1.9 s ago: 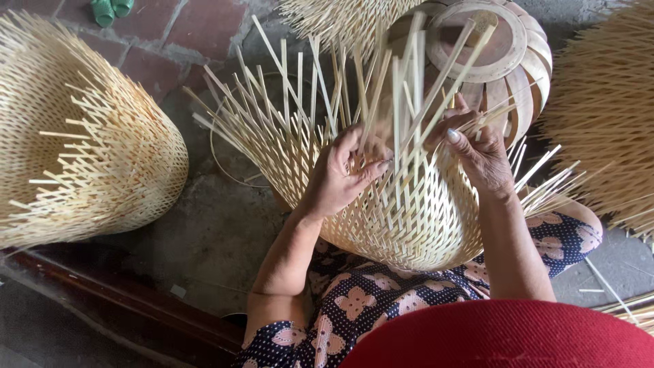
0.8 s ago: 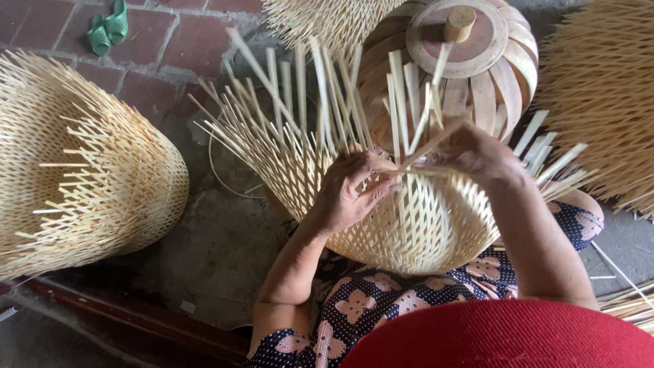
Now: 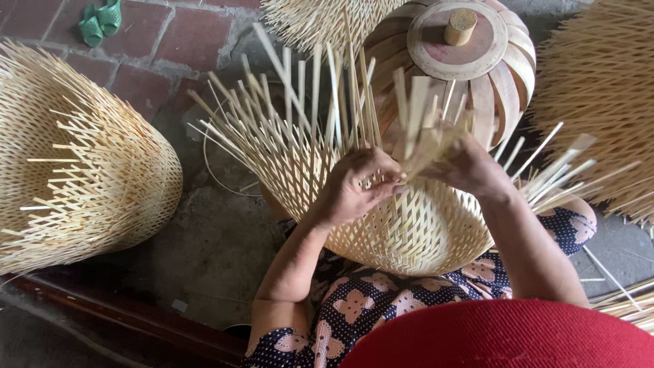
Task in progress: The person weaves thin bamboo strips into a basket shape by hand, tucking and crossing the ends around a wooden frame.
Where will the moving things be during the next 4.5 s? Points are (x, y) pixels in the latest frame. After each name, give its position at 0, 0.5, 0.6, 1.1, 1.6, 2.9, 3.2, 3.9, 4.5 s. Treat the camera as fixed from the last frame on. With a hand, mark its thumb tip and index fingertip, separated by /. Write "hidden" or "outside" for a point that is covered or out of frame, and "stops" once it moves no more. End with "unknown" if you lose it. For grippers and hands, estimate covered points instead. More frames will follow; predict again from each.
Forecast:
woven bamboo basket: (396, 213) (394, 210) (395, 210) (398, 210) (400, 211) (397, 195) (389, 192) (386, 200) (385, 201)
left hand: (406, 189)/(401, 178) (407, 187)/(398, 169) (405, 186)/(396, 170) (406, 183)/(403, 151) (405, 169)/(400, 142) (370, 136)/(361, 117) (361, 152)/(353, 130) (372, 165)/(342, 102) (354, 154)/(342, 124)
right hand: (425, 168)/(423, 163) (416, 154)/(421, 136) (420, 153)/(426, 131) (420, 151)/(420, 134) (418, 160)/(427, 151) (452, 157)/(456, 154) (481, 140)/(484, 112) (436, 137)/(439, 144) (438, 133)/(439, 128)

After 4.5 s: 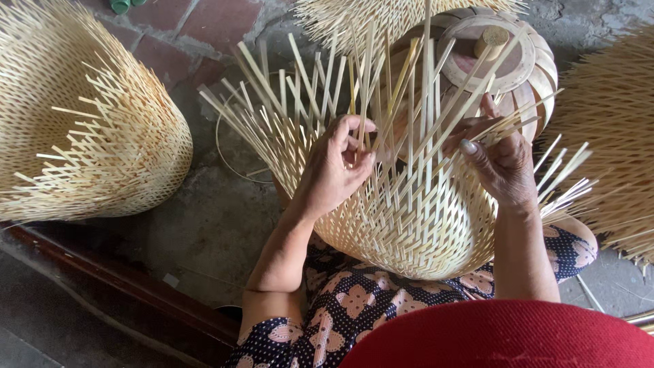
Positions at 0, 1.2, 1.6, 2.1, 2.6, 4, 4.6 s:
woven bamboo basket: (399, 204) (400, 204) (406, 209) (409, 211) (408, 216) (412, 215) (409, 208)
left hand: (374, 154)/(368, 123) (392, 152)/(384, 122) (406, 169)/(404, 143) (414, 173)/(413, 164) (417, 186)/(413, 162) (419, 175)/(422, 167) (416, 164)/(408, 119)
right hand: (462, 145)/(465, 140) (453, 149)/(470, 101) (448, 143)/(445, 142) (446, 160)/(449, 149) (446, 173)/(439, 154) (449, 156)/(454, 157) (438, 151)/(440, 146)

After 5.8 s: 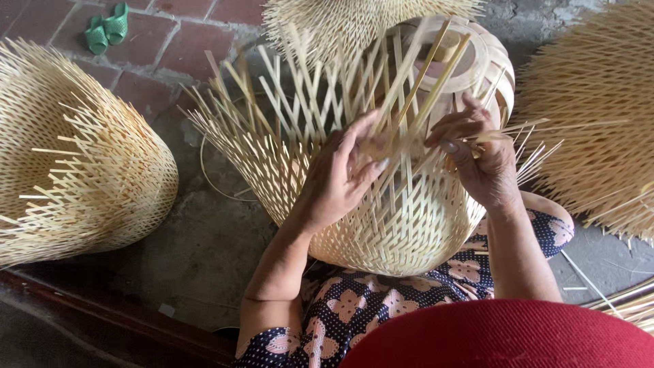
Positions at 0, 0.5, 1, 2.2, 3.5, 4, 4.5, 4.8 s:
woven bamboo basket: (378, 199) (378, 205) (382, 207) (391, 213) (384, 207) stops
left hand: (384, 166)/(370, 121) (402, 174)/(387, 130) (398, 171)/(393, 158) (418, 183)/(408, 180) (405, 174)/(394, 163) (397, 164)/(390, 166) (381, 172)/(376, 148) (387, 176)/(385, 138)
right hand: (441, 142)/(438, 146) (433, 147)/(434, 144) (433, 155)/(435, 156) (421, 160)/(430, 159) (420, 158)/(432, 150) (412, 166)/(411, 160) (409, 163)/(421, 157) (416, 155)/(421, 149)

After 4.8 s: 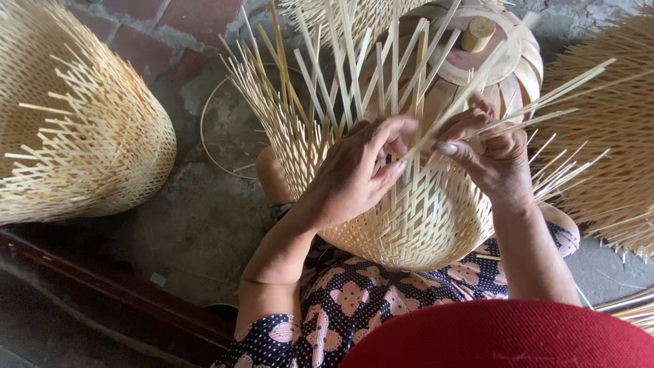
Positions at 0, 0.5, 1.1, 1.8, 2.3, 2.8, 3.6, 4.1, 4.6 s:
woven bamboo basket: (399, 202) (397, 203) (399, 203) (405, 207) (420, 190) (518, 100) (442, 102) (428, 105) (437, 97)
left hand: (405, 169)/(410, 129) (404, 159)/(413, 133) (408, 161)/(406, 147) (407, 153)/(404, 137) (319, 153)/(317, 145) (339, 121)/(322, 93) (365, 41)/(360, 34) (380, 50)/(361, 39) (390, 65)/(372, 35)
right hand: (440, 150)/(447, 144) (428, 152)/(437, 148) (431, 146)/(437, 134) (433, 143)/(433, 137) (493, 148)/(499, 145) outside (547, 123)/(546, 118) (543, 129)/(539, 130) (521, 106)/(532, 87)

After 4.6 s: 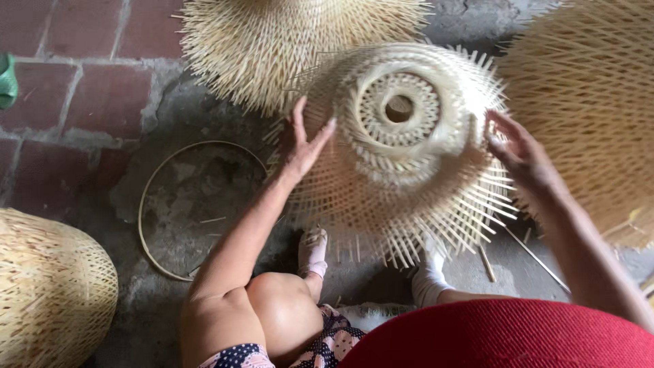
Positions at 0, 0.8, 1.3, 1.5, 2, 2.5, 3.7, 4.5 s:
left hand: (332, 126)/(304, 96) (378, 148)/(372, 105) (380, 139)/(370, 95) (376, 141)/(373, 97) (378, 140)/(367, 98) (381, 137)/(369, 96) (383, 146)/(372, 124) (384, 152)/(373, 115)
right hand: (487, 142)/(491, 113) (425, 123)/(419, 100) (424, 115)/(417, 95) (421, 116)/(414, 97) (416, 116)/(411, 101) (417, 116)/(412, 98) (416, 143)/(413, 118) unknown

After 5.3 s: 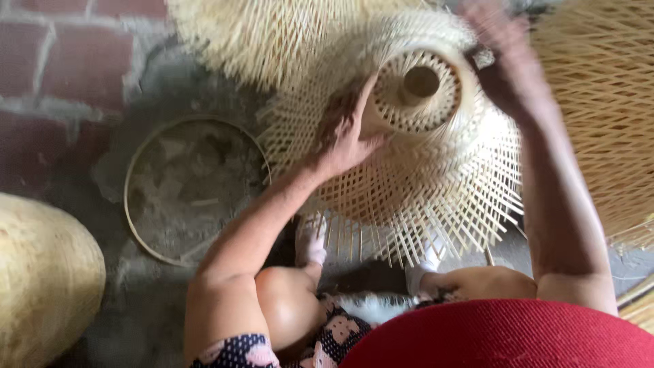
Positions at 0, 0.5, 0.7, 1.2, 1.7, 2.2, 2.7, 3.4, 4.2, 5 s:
woven bamboo basket: (401, 128) (406, 135) (414, 137) (405, 174) (405, 181) (405, 181) (405, 181) (391, 154) stops
short bamboo stick: (488, 258) (488, 258) (488, 258) hidden hidden hidden hidden (459, 159) (432, 139) (435, 145)
left hand: (392, 138)/(370, 74) (392, 131)/(376, 91) (317, 103)/(311, 74) (218, 210)/(215, 209) (267, 222)/(265, 224) (287, 218)/(286, 217) (229, 174)/(228, 156) (375, 169)/(373, 98) (378, 177)/(356, 96) (376, 179)/(352, 102)
right hand: (466, 55)/(459, 25) (459, 92)/(454, 62) (467, 101)/(462, 72) (358, 201)/(350, 182) (360, 206)/(353, 187) (450, 210)/(452, 195) (453, 260)/(454, 249) (480, 187)/(475, 173) (448, 144)/(458, 152) (454, 156)/(462, 166)

